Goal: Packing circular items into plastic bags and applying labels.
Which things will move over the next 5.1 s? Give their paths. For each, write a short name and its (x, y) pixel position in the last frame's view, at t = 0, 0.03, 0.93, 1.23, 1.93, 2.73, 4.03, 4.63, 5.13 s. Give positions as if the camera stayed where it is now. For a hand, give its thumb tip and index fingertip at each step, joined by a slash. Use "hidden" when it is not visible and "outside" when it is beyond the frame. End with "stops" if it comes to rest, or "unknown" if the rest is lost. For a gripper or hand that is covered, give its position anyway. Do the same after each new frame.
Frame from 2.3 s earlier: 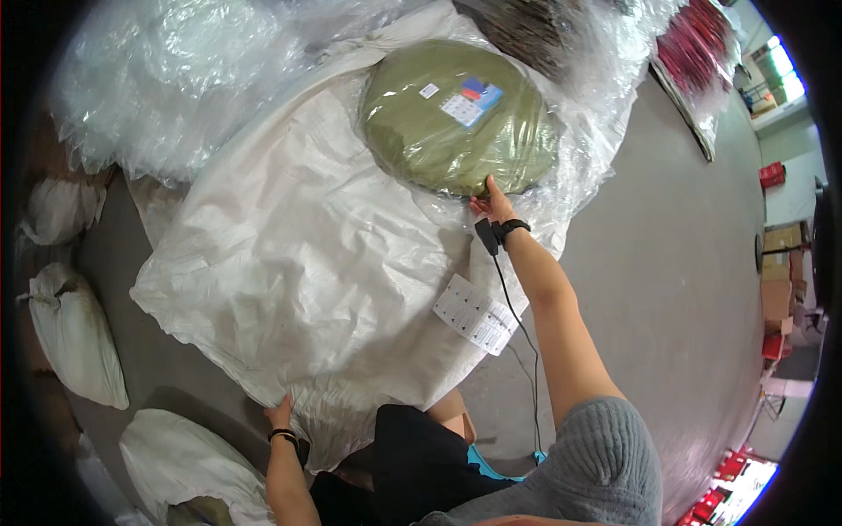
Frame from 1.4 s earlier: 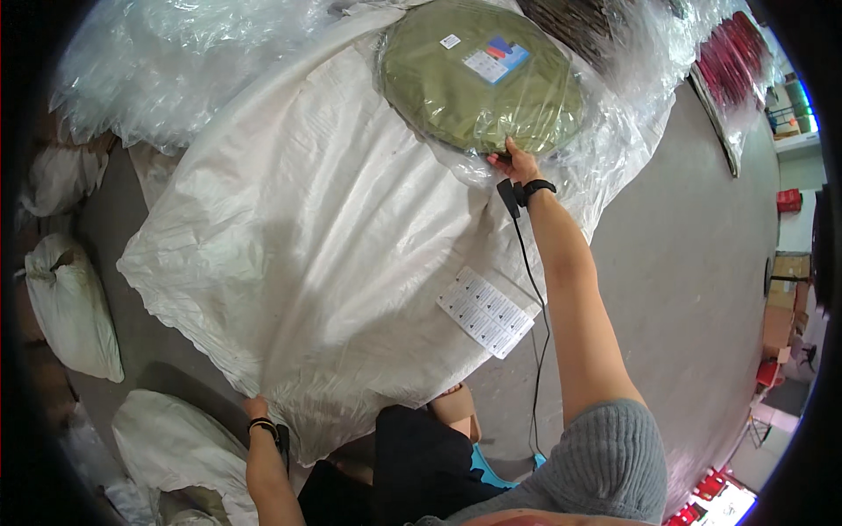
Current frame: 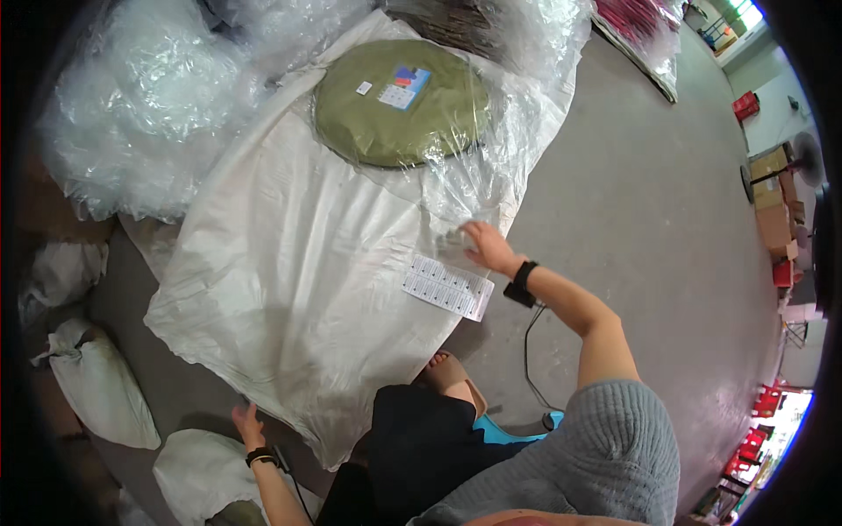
left hand: (253, 406)/(241, 407) (248, 407)/(236, 406) (267, 484)/(252, 472) (271, 479)/(255, 464) (416, 388)/(395, 371) (407, 398)/(409, 394) (404, 400)/(405, 394) (406, 397)/(406, 390) (404, 394)/(404, 387)
right hand: (471, 252)/(467, 228) (471, 262)/(467, 238) (504, 301)/(502, 288) (562, 272)/(558, 269) (445, 155)/(440, 164) (423, 133)/(418, 138) (422, 140)/(416, 142) (424, 142)/(419, 151) (445, 202)/(447, 176)

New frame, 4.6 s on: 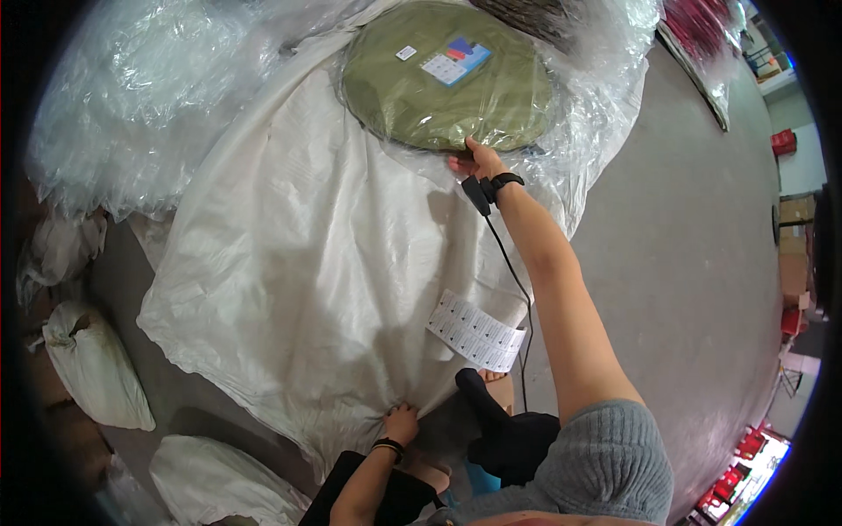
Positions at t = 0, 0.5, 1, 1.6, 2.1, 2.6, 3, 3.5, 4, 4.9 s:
large flat white woven sack: (335, 250) (345, 244) (337, 243) (333, 251) (336, 253) (306, 267) stops
open white woven sack of tent packs: (224, 487) (224, 487) (224, 487) (224, 487) (224, 487) (224, 487) (224, 487) (268, 483) (273, 499) outside
left hand: (414, 419)/(415, 410) (413, 415)/(412, 406) (408, 417)/(407, 410) (411, 419)/(410, 410) (411, 417)/(409, 411) (357, 409)/(353, 402) outside (286, 521)/(277, 519) (304, 524)/(302, 522) outside
right hand: (469, 136)/(461, 145) (486, 213)/(493, 182) (471, 165)/(476, 160) (465, 138)/(463, 142) (464, 144)/(461, 154) (531, 295)/(525, 283) (616, 384)/(610, 374) (565, 522)/(562, 505) outside outside/(536, 522)

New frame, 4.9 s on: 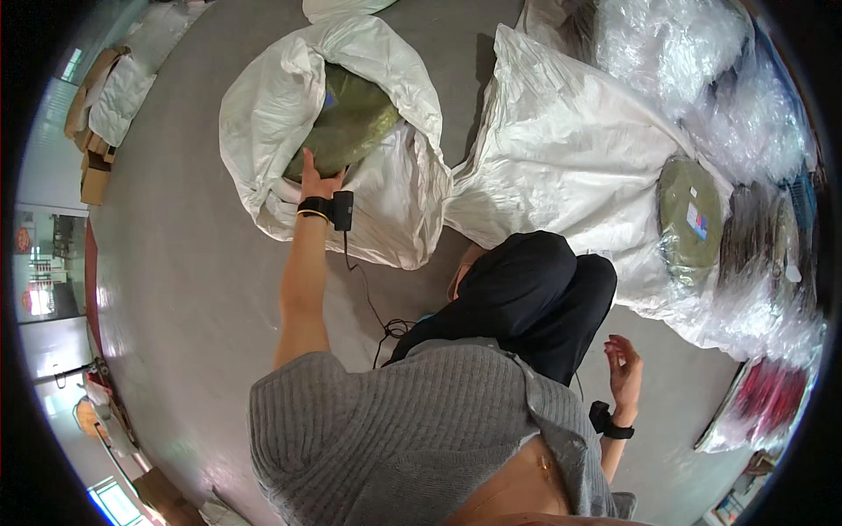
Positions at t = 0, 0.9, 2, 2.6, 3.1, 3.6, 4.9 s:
round olive-green tent pack in clear plastic bag: (346, 121) (387, 219) (664, 204) (718, 259) (698, 313) (614, 310) (651, 168)
left hand: (308, 149)/(320, 149) (324, 302)/(349, 289) (444, 162)/(428, 89) unknown
right hand: (613, 346)/(615, 336) (502, 181)/(486, 182) (784, 314)/(798, 286) unknown

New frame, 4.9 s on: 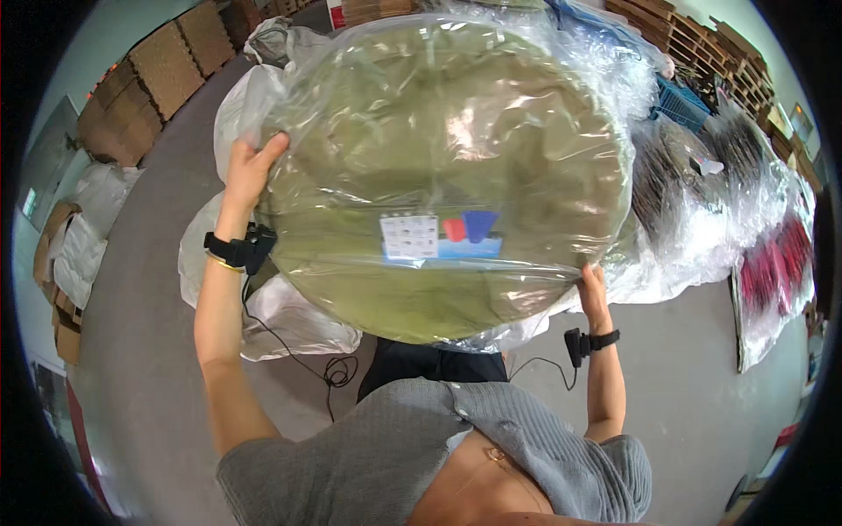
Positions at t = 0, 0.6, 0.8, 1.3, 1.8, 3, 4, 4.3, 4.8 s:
round olive-green tent pack in clear plastic bag: (445, 181) (444, 201) (444, 200) (439, 280) (449, 271) (433, 275) (423, 297) (442, 287) (442, 287)
sheet of white warning labels: hidden hidden hidden hidden hidden hidden (532, 305) (525, 289) (505, 249)
left hand: (278, 129)/(281, 125) (243, 208)/(258, 190) (298, 267)/(286, 243) (345, 247)/(349, 247) (391, 269)/(404, 269) (349, 302)/(348, 298) (255, 376)/(258, 373) (215, 254)/(216, 248) (356, 202)/(348, 180)
right hand: (589, 262)/(583, 248) (616, 262)/(609, 251) (601, 262)/(594, 252) (556, 275)/(543, 278) (522, 278)/(509, 282) (543, 295)/(542, 290) (536, 332)/(545, 333) (573, 291)/(574, 293) (570, 298)/(569, 297)

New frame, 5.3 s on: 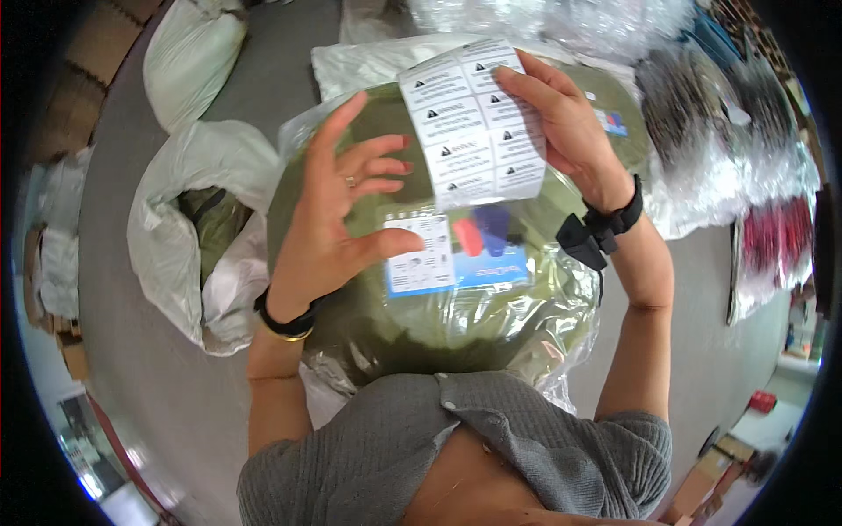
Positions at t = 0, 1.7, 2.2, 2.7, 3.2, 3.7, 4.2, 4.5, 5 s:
round olive-green tent pack in clear plastic bag: (441, 243) (441, 243) (441, 243) (426, 239) (429, 229) (465, 166) (458, 138) stops
sheet of white warning labels: (471, 124) (262, 121) (348, 166) (683, 190) (640, 177) (605, 169) (578, 163) (560, 162) (554, 217)
small white warning sticker: hidden (398, 173) (374, 179) (353, 186) (386, 151) (445, 104) (441, 98) stops
large flat white woven sack: (375, 66) (375, 66) (375, 66) (375, 66) (375, 66) (375, 66) (375, 66) (375, 66) (481, 165)
left hand: (419, 229)/(364, 104) (300, 179)/(251, 131) (411, 290)/(405, 199) (260, 304)/(240, 273) (300, 285)/(293, 268) (366, 136)/(363, 140) (401, 187)/(389, 162) (412, 264)/(433, 249) (401, 283)/(415, 274)
right hand: (511, 74)/(485, 63) (397, 158)/(408, 157) (460, 121)/(428, 148) (669, 242)/(668, 227) (575, 278)/(564, 281) (592, 187)/(582, 187) (571, 177)/(577, 182) (559, 190)/(560, 186) (555, 242)/(556, 233)

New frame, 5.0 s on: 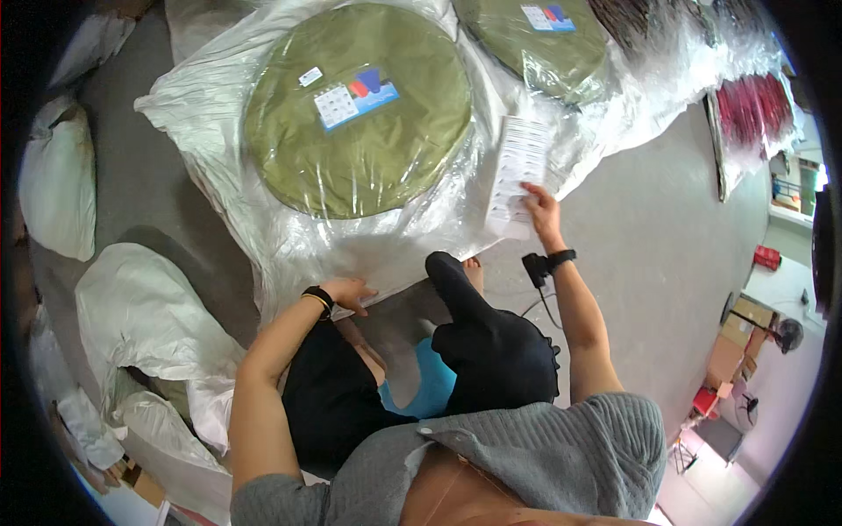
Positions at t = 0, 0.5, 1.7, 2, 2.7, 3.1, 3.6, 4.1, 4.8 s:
sheet of white warning labels: (518, 176) (549, 158) stops
large flat white woven sack: (388, 230) (391, 236) (380, 232) (380, 232) (380, 232) (380, 232) (384, 237) (359, 248) (382, 241)
left hand: (366, 314)/(376, 291) (356, 304)/(346, 294) (317, 242)/(300, 213) (318, 247)/(303, 212) (292, 256)/(290, 244) (323, 283)/(313, 272) (338, 337)/(338, 325) (346, 305)/(338, 293) (318, 291)/(308, 269)
right hand: (527, 199)/(525, 186) (551, 183)/(567, 165) (448, 145)/(455, 165) (444, 145)/(446, 153) (443, 155)/(445, 162) (451, 168)/(467, 158) (507, 221)/(502, 215) (485, 218)/(484, 215) (442, 157)/(428, 166)

